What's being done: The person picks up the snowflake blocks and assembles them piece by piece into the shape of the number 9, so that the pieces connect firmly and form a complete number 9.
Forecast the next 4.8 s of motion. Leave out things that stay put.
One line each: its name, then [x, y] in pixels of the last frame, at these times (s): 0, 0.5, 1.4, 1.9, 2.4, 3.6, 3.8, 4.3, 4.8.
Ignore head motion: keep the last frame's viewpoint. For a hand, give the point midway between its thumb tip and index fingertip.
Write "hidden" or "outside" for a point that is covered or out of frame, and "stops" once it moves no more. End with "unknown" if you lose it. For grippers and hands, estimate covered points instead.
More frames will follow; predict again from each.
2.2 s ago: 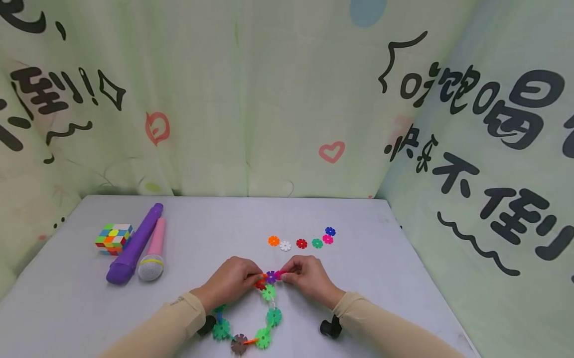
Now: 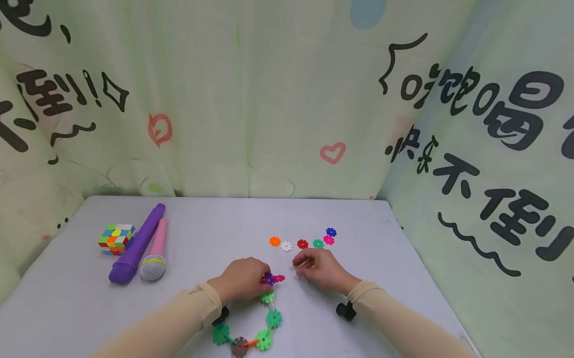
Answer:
green snowflake block: [317, 244] [317, 244] [311, 259] [288, 278] [287, 279] [287, 283] stops
right hand: [303, 266] [331, 243] [320, 255] [298, 272] [295, 273] [333, 250] [340, 243] [336, 239] [337, 240]

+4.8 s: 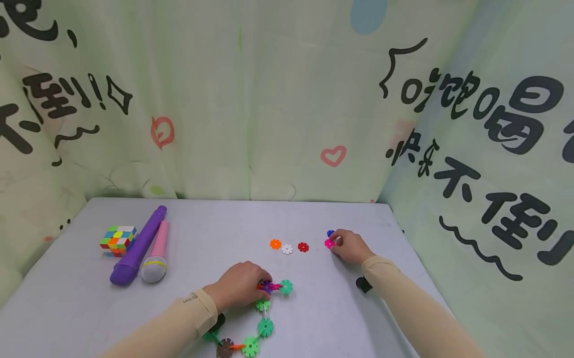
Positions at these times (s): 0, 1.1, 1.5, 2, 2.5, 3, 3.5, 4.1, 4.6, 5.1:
pink snowflake block: [329, 244] [324, 246] [313, 268] [298, 284] [296, 286] [296, 285] [293, 283] [291, 283] [295, 288] [294, 288]
right hand: [337, 243] [333, 245] [323, 266] [309, 283] [306, 285] [306, 283] [303, 282] [301, 283] [317, 258] [311, 246]

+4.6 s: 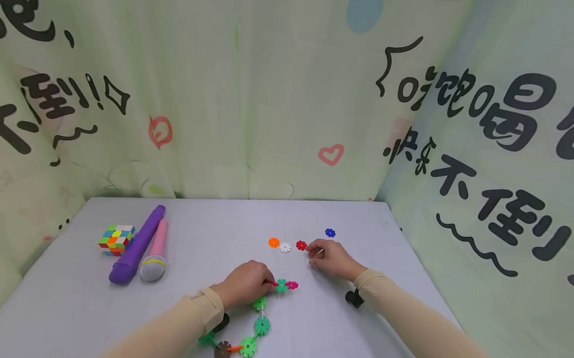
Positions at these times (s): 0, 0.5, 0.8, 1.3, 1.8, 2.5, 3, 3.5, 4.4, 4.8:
red snowflake block: [301, 246] [300, 244] [303, 246] [306, 251] [305, 279] [299, 286] stops
right hand: [314, 256] [309, 244] [311, 246] [314, 249] [314, 275] [307, 281] [305, 280] [303, 280] [308, 277] [334, 247]

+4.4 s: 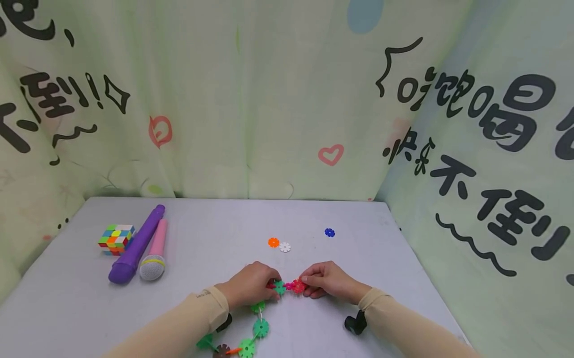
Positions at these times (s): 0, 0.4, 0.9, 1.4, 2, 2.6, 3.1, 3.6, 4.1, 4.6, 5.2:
blue snowflake block: [330, 233] [330, 233] [329, 232] [330, 234] [317, 267] [307, 282] [307, 283] [307, 282] [305, 284] stops
right hand: [307, 277] [333, 247] [338, 232] [337, 235] [327, 266] [317, 282] [315, 283] [316, 284] [314, 285] [315, 285] [312, 256]

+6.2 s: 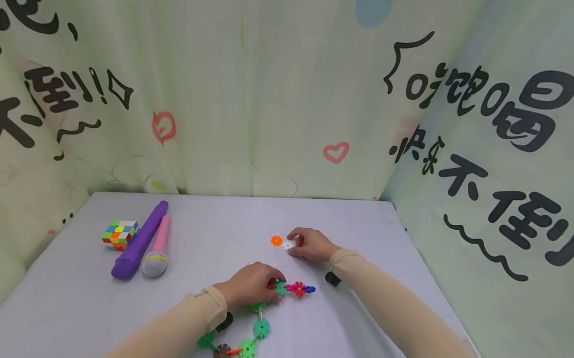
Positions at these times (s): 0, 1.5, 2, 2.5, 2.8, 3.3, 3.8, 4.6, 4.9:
white snowflake block: [288, 245] [288, 245] [289, 245] [288, 245] [288, 245] [314, 264] [322, 291] [320, 280] [316, 279]
left hand: [291, 290] [288, 274] [289, 277] [289, 289] [290, 289] [290, 288] [291, 288] [290, 287] [289, 283]
right hand: [297, 244] [298, 245] [298, 245] [299, 245] [300, 245] [323, 262] [332, 288] [328, 277] [325, 277]

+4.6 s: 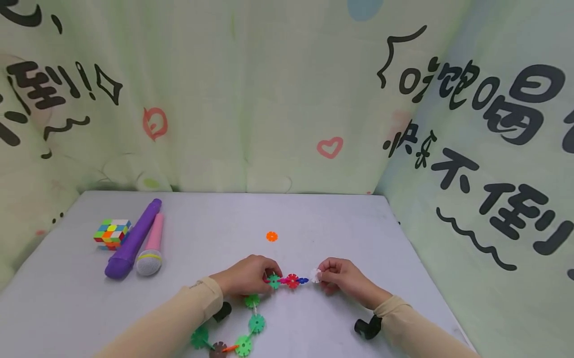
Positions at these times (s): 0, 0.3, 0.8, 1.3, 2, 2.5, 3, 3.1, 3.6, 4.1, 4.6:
white snowflake block: [316, 275] [312, 274] [312, 277] [312, 277] [311, 278] [312, 278] [311, 277] [310, 278] [308, 283] stops
right hand: [324, 272] [320, 272] [320, 272] [319, 271] [318, 273] [319, 273] [319, 273] [318, 273] [315, 279] stops

